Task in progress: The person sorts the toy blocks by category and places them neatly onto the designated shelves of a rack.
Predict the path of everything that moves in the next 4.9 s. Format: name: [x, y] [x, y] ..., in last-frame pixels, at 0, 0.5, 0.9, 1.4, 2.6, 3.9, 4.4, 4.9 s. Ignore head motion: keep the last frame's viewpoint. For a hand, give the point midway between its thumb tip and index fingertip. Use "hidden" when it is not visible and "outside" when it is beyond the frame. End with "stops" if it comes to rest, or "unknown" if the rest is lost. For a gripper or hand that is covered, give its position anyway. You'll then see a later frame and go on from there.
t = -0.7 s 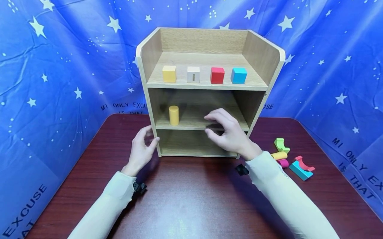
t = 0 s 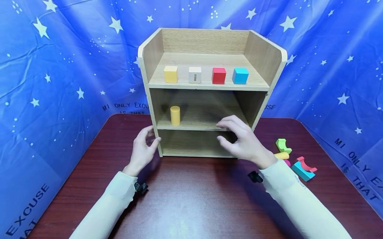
right hand: [222, 132] [234, 134] [242, 136] [251, 140] [263, 147] [278, 159] [285, 162] [285, 165]

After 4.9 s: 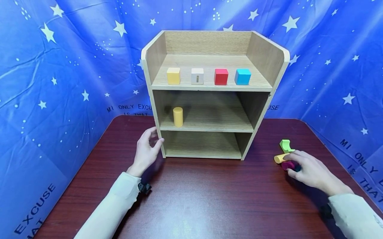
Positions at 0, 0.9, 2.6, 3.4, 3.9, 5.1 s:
short magenta cylinder block: [288, 166] [289, 167] [289, 169] [283, 164] [276, 161] [255, 150]
right hand: [290, 166] [291, 168] [290, 171] [285, 166] [280, 163] [259, 154]

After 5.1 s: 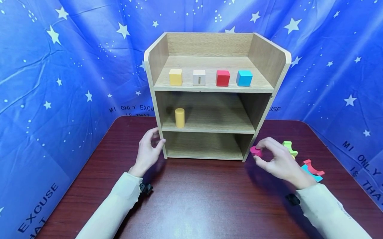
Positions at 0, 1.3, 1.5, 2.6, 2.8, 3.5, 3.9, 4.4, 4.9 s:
short magenta cylinder block: [256, 151] [228, 137] [224, 135] [208, 122] stops
right hand: [260, 155] [233, 140] [229, 138] [212, 123] stops

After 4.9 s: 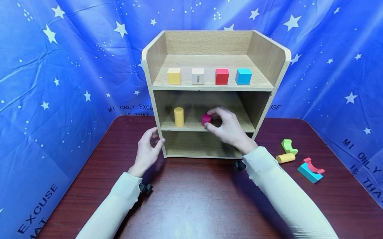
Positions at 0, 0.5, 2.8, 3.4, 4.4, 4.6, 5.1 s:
right hand: [210, 120] [214, 119] [242, 136] [252, 136] [267, 135] [269, 136] [269, 144]

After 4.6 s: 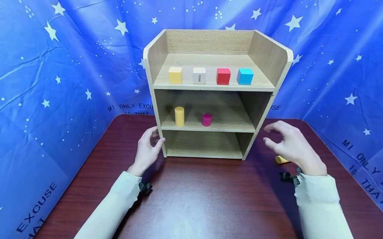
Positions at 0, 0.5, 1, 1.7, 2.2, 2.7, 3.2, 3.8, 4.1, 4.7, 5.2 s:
tall yellow cylinder block: [281, 160] [281, 160] [281, 160] [281, 160] [281, 160] [283, 159] [282, 158] [282, 157] [282, 157] [281, 153] [275, 150]
right hand: [269, 136] [270, 144] [273, 150] [282, 155] [284, 159] [286, 160] [284, 160] [283, 159] [283, 158] [280, 154] [275, 151]

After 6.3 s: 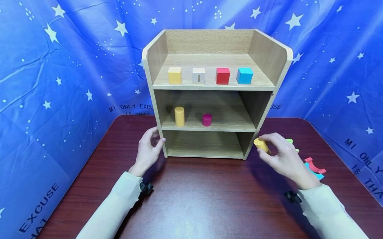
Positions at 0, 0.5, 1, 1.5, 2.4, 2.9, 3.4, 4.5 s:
tall yellow cylinder block: [262, 145] [255, 142] [249, 133] [241, 124] [233, 117] stops
right hand: [264, 146] [258, 142] [253, 133] [244, 122] [238, 114] [236, 113] [236, 113] [242, 117]

